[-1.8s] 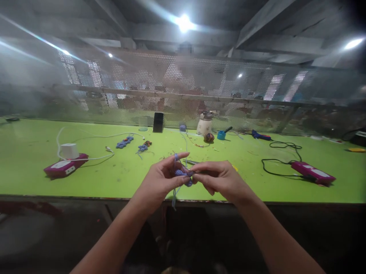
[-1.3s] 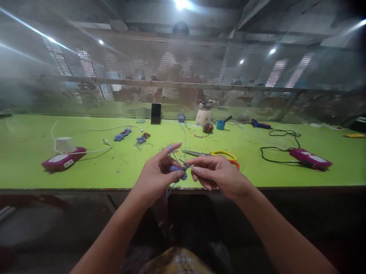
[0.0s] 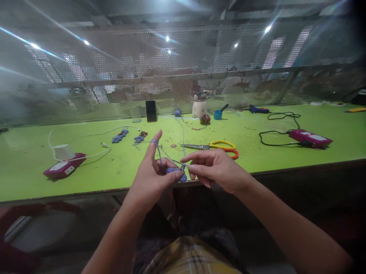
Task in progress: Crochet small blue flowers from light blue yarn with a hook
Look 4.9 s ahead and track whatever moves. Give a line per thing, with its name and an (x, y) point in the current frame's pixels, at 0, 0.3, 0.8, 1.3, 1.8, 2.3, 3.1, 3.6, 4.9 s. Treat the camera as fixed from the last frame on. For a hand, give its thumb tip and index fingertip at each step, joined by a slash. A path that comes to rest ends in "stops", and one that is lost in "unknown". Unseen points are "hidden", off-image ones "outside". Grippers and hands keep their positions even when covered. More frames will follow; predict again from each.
light blue crochet flower: (178, 174) (177, 174) (176, 172) (176, 168) (180, 177) (178, 180) (177, 185) (180, 184) (191, 183)
thin metal crochet hook: (187, 167) (186, 168) (183, 163) (184, 160) (192, 168) (196, 169) (196, 177) (195, 173) (194, 169)
left hand: (187, 173)/(159, 133) (185, 173)/(160, 133) (185, 169)/(159, 135) (183, 165)/(165, 137) (186, 174)/(171, 141) (185, 177)/(168, 141) (182, 179)/(177, 147) (187, 176)/(184, 156) (190, 177)/(192, 151)
right hand: (186, 169)/(180, 164) (185, 169)/(180, 165) (183, 164)/(180, 162) (184, 163)/(181, 158) (196, 170)/(188, 157) (200, 170)/(193, 166) (202, 179)/(195, 179) (200, 178)/(196, 176) (194, 171)/(189, 169)

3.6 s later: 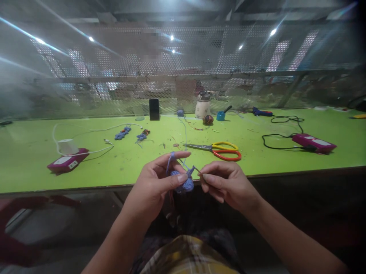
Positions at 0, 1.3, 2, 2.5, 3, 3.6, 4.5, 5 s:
light blue crochet flower: (184, 183) (195, 182) (193, 177) (192, 181) (191, 182) (195, 184) (197, 184) (192, 179)
thin metal crochet hook: (200, 172) (198, 169) (200, 164) (202, 168) (202, 170) (200, 171) (204, 178) (208, 174)
left hand: (192, 174)/(189, 155) (194, 176)/(196, 150) (191, 174)/(191, 151) (195, 174)/(194, 154) (194, 175)/(194, 158) (198, 179)/(194, 153) (199, 179)/(192, 147) (196, 174)/(183, 144)
right hand: (204, 177)/(200, 175) (198, 170)/(193, 168) (201, 166)/(196, 160) (205, 172)/(200, 166) (203, 173)/(197, 167) (201, 175)/(192, 168) (204, 179)/(194, 175) (210, 177)/(198, 170)

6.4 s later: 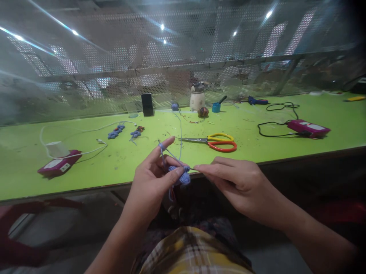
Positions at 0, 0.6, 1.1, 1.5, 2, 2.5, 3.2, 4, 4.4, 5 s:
light blue crochet flower: (182, 177) (185, 177) (182, 173) (184, 171) (184, 166) (185, 166) (185, 175) (183, 180) (182, 183) (183, 186)
thin metal crochet hook: (196, 170) (197, 169) (196, 170) (199, 166) (198, 165) (192, 158) (199, 168) (195, 173) (192, 177) (192, 180)
left hand: (188, 165)/(173, 139) (191, 169)/(168, 134) (188, 165)/(167, 134) (189, 163)/(168, 135) (188, 158)/(166, 135) (190, 158)/(158, 133) (189, 174)/(168, 140) (188, 179)/(168, 147) (190, 178)/(169, 145) (190, 181)/(185, 145)
right hand: (212, 176)/(193, 171) (202, 174)/(187, 168) (195, 173)/(186, 165) (203, 172)/(186, 163) (204, 171)/(187, 162) (205, 167)/(188, 156) (200, 172)/(193, 169) (194, 178)/(187, 173) (194, 182)/(186, 179) (191, 184)/(188, 183)

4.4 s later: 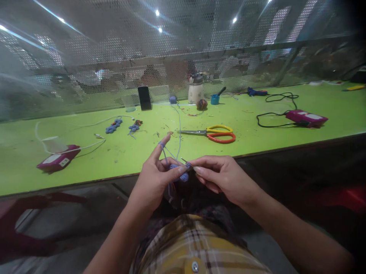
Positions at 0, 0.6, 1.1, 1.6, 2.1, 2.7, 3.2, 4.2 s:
light blue crochet flower: (181, 173) (183, 176) (185, 176) (189, 181) (188, 187) (190, 183) (189, 178) (194, 176)
thin metal crochet hook: (192, 167) (191, 170) (196, 166) (210, 166) (215, 172) (201, 169) (202, 166) (203, 161)
left hand: (189, 167)/(168, 137) (190, 171)/(184, 136) (195, 168)/(182, 140) (201, 173)/(181, 138) (202, 179)/(186, 144) (199, 173)/(195, 151) (198, 173)/(191, 148) (198, 168)/(195, 148)
right hand: (193, 171)/(185, 169) (191, 174)/(187, 173) (197, 170)/(191, 161) (214, 169)/(200, 162) (219, 175)/(202, 168) (203, 174)/(194, 167) (204, 171)/(196, 167) (206, 166)/(199, 158)

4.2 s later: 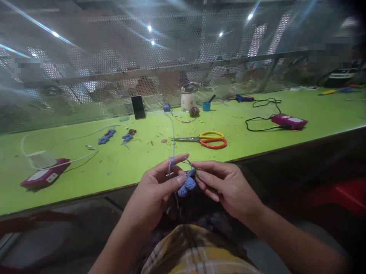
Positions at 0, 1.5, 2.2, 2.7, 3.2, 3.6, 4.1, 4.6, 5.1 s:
light blue crochet flower: (186, 185) (187, 175) (182, 171) (182, 183) (184, 182) (182, 183) (182, 187) (184, 187) (186, 196)
thin metal crochet hook: (194, 169) hidden (191, 168) (196, 170) (200, 173) (197, 176) (193, 180) (193, 176) (207, 181)
left hand: (190, 176)/(186, 156) (185, 175)/(194, 162) (190, 167)/(189, 151) (187, 180)/(184, 176) (190, 181)/(190, 163) (189, 179)/(190, 156) (192, 186)/(196, 166) (191, 180)/(187, 157) (193, 189)/(191, 170)
right hand: (197, 174)/(190, 166) (207, 177)/(192, 176) (208, 174)/(187, 165) (211, 181)/(187, 180) (202, 178)/(189, 170) (199, 180)/(186, 174) (196, 186)/(188, 184) (194, 180)/(188, 176) (216, 184)/(199, 179)

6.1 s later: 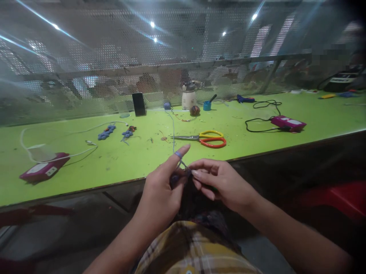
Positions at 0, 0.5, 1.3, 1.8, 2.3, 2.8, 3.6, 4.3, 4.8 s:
light blue crochet flower: (180, 179) (181, 185) (180, 187) (181, 187) (180, 188) (182, 188) (184, 188) (183, 186) (185, 185)
thin metal crochet hook: (192, 174) (199, 172) (204, 177) (202, 179) (200, 180) (203, 178) (197, 176) (195, 173) (195, 170)
left hand: (188, 176)/(186, 146) (189, 176)/(174, 146) (192, 178)/(178, 148) (192, 177)/(180, 149) (192, 178)/(179, 148) (194, 179)/(175, 145) (192, 176)/(184, 153) (195, 183)/(182, 149) (196, 182)/(182, 148)
right hand: (190, 173)/(187, 173) (203, 176)/(196, 169) (210, 180)/(202, 175) (204, 183)/(198, 178) (202, 183)/(195, 181) (209, 182)/(201, 180) (200, 180)/(195, 181) (198, 179)/(189, 171) (197, 176)/(189, 170)

